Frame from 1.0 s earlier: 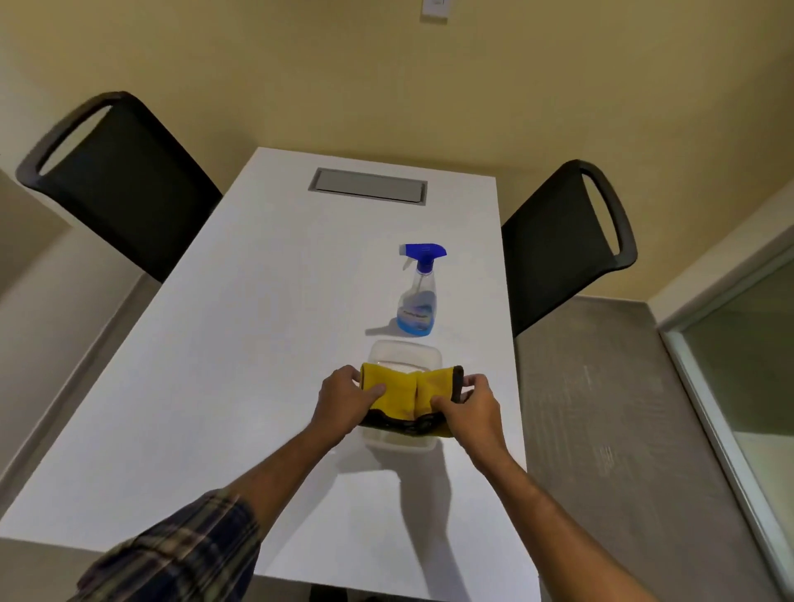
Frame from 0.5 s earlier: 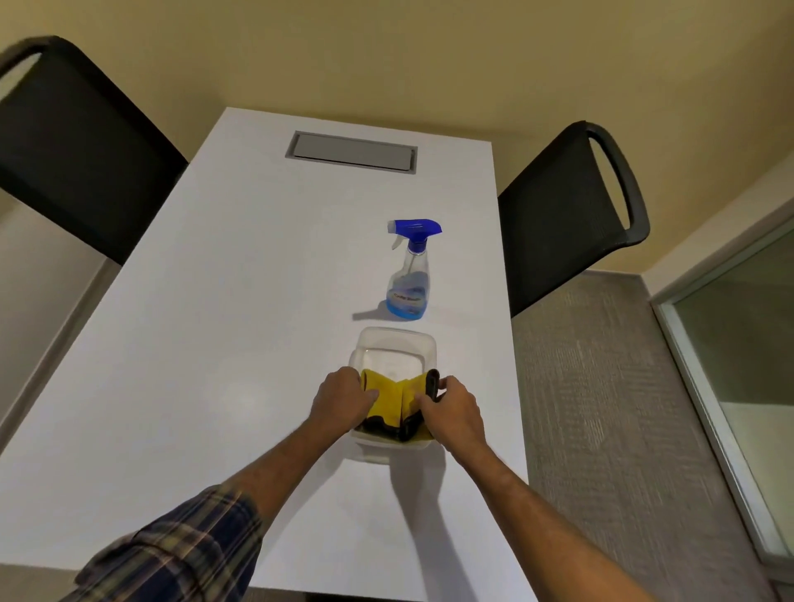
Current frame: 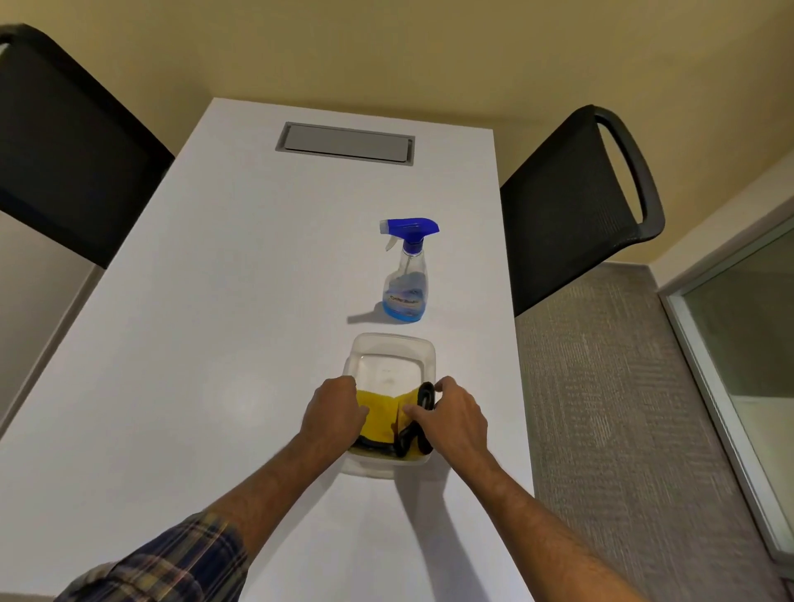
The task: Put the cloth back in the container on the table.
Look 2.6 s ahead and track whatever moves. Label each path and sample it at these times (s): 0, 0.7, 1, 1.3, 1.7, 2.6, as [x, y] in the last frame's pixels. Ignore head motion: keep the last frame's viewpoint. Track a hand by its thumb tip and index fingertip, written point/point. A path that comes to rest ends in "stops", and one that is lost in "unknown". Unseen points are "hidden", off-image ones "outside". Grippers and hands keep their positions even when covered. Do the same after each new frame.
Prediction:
spray bottle with blue nozzle: [407, 276] [409, 274] [411, 268] [420, 251] [396, 320] [389, 358]
left hand: [365, 404]/[353, 398] [402, 291]/[390, 266] [406, 290]/[393, 261] [410, 284]/[397, 241] [390, 341]/[381, 305] [396, 376]/[381, 341]
right hand: [407, 402]/[436, 391] [402, 282]/[423, 259] [408, 275]/[422, 255] [414, 270]/[430, 237] [390, 334]/[405, 302] [389, 377]/[419, 339]

